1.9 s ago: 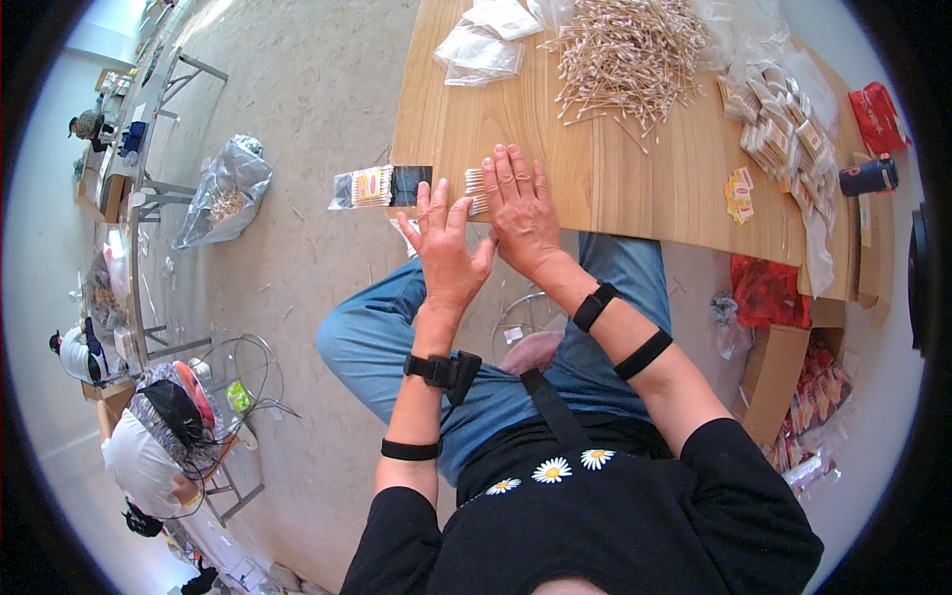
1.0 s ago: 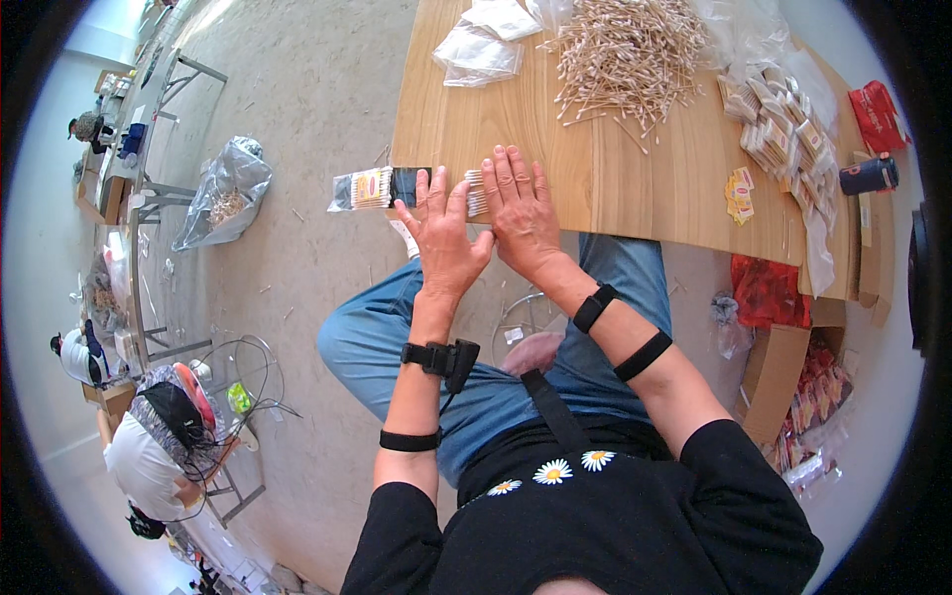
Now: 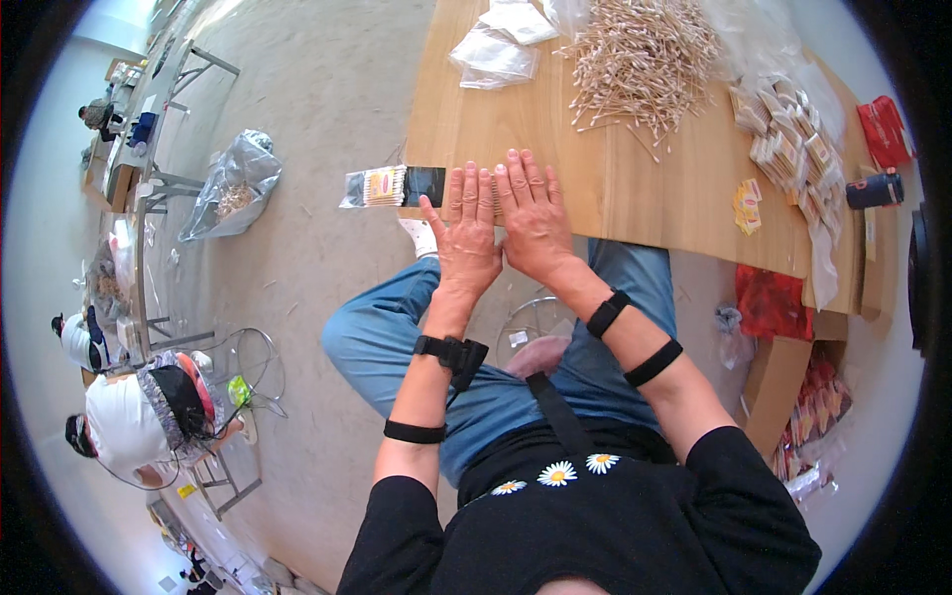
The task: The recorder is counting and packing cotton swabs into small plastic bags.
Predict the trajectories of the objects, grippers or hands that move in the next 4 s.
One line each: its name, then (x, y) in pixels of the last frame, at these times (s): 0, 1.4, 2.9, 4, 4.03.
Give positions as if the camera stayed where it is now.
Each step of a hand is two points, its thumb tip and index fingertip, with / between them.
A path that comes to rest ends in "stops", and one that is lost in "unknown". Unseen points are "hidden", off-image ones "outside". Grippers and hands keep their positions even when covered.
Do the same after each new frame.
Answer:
row of cotton swabs: (492, 198) (510, 204) (430, 183) stops
left hand: (496, 241)/(486, 173) (375, 174)/(396, 174) (383, 173)/(396, 174) (364, 174)/(376, 177) (366, 174)/(376, 177)
right hand: (509, 226)/(502, 170) (519, 249)/(512, 179) (422, 221)/(430, 159) (433, 237)/(449, 158) (433, 237)/(449, 158)

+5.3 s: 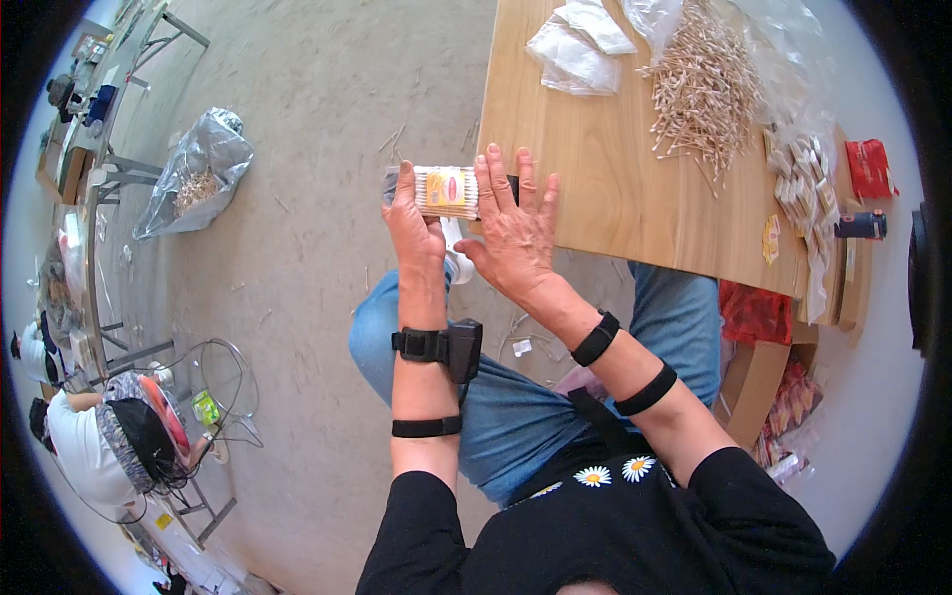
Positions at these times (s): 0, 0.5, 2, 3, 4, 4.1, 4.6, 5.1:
left hand: (400, 166)/(408, 170) (401, 169)/(407, 175) (573, 244)/(567, 211) (589, 252)/(580, 193) (612, 258)/(599, 198) (596, 263)/(589, 200) (594, 289)/(586, 215) (609, 273)/(603, 205)
right hand: (461, 247)/(485, 161) (450, 244)/(496, 164) (575, 223)/(590, 172) (604, 160)/(598, 141) (639, 163)/(624, 147) (643, 169)/(633, 149) (654, 182)/(653, 179) (658, 196)/(652, 193)

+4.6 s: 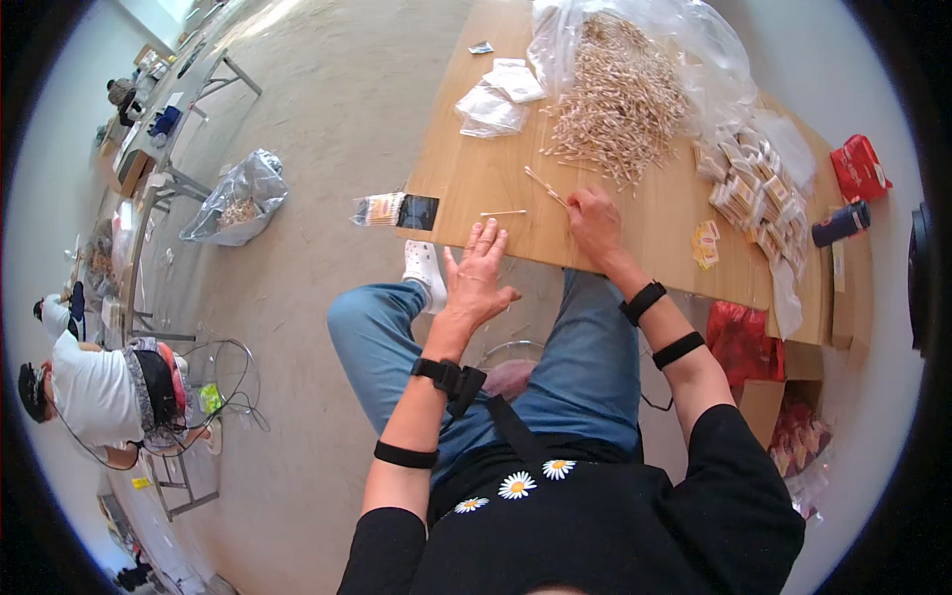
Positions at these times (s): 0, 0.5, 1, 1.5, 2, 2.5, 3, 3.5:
left hand: (514, 298)/(503, 233) (529, 284)/(515, 224) (535, 278)/(526, 210) (529, 288)/(528, 221) unknown
right hand: (572, 206)/(573, 204) (571, 215)/(567, 214) (576, 219)/(571, 218) (552, 221)/(550, 219) (594, 214)/(593, 211) (574, 221)/(575, 218) (594, 219)/(593, 216) (582, 222)/(581, 217)

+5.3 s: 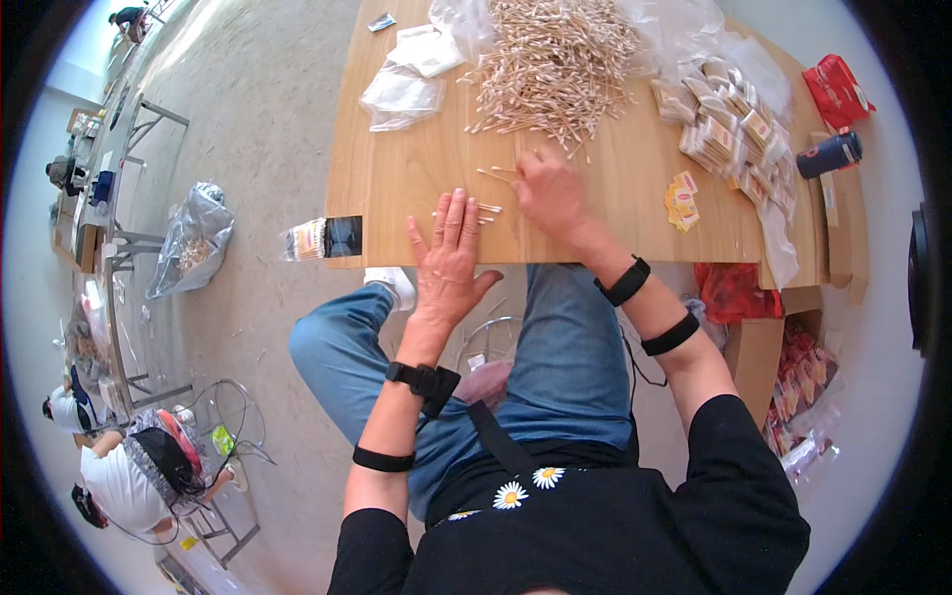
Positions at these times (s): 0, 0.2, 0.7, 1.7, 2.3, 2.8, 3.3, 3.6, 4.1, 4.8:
right hand: (522, 180)/(524, 173) (498, 189)/(502, 187) (554, 183)/(560, 178) (542, 202)/(559, 192) (532, 215)/(541, 203) (516, 184)/(515, 181) (562, 150)/(568, 142) (578, 164)/(574, 157) (591, 169)/(586, 166) (527, 163)/(526, 158)

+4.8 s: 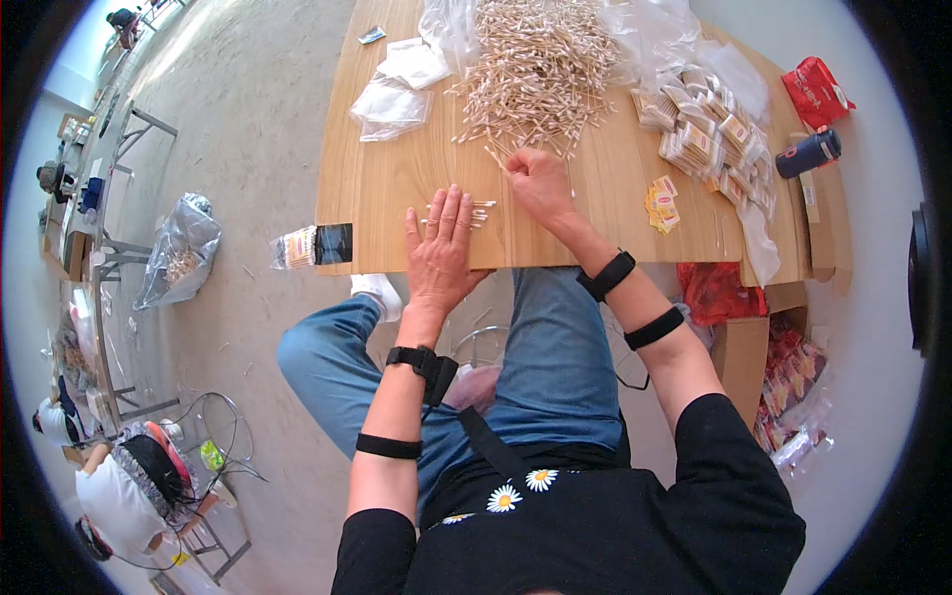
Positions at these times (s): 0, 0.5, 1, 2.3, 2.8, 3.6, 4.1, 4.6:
right hand: (510, 172)/(509, 167) (499, 172)/(489, 166) (496, 178)/(498, 175) (501, 161)/(504, 159) (511, 163)/(516, 164) (486, 191)/(487, 189) (503, 172)/(504, 168) (482, 204)/(484, 200)

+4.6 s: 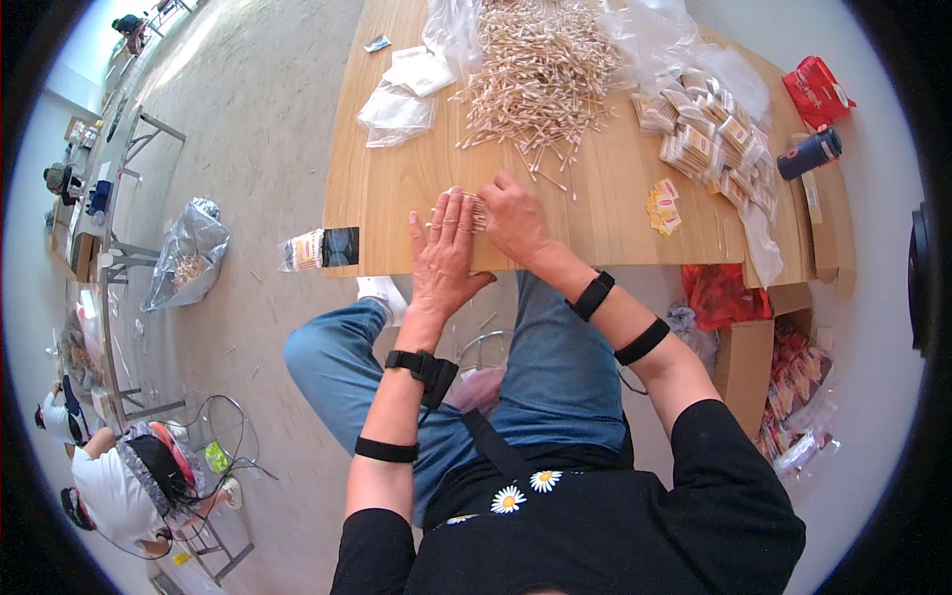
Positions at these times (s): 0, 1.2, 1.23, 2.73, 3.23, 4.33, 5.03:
row of cotton swabs: (463, 214) (455, 220) (460, 218) hidden (467, 214) (440, 226) (419, 229)
right hand: (486, 209)/(487, 205) (525, 151)/(539, 146) (526, 146)/(538, 142) (524, 134)/(521, 133) (518, 153)/(520, 143) (471, 275)/(460, 207) (444, 277)/(431, 210)

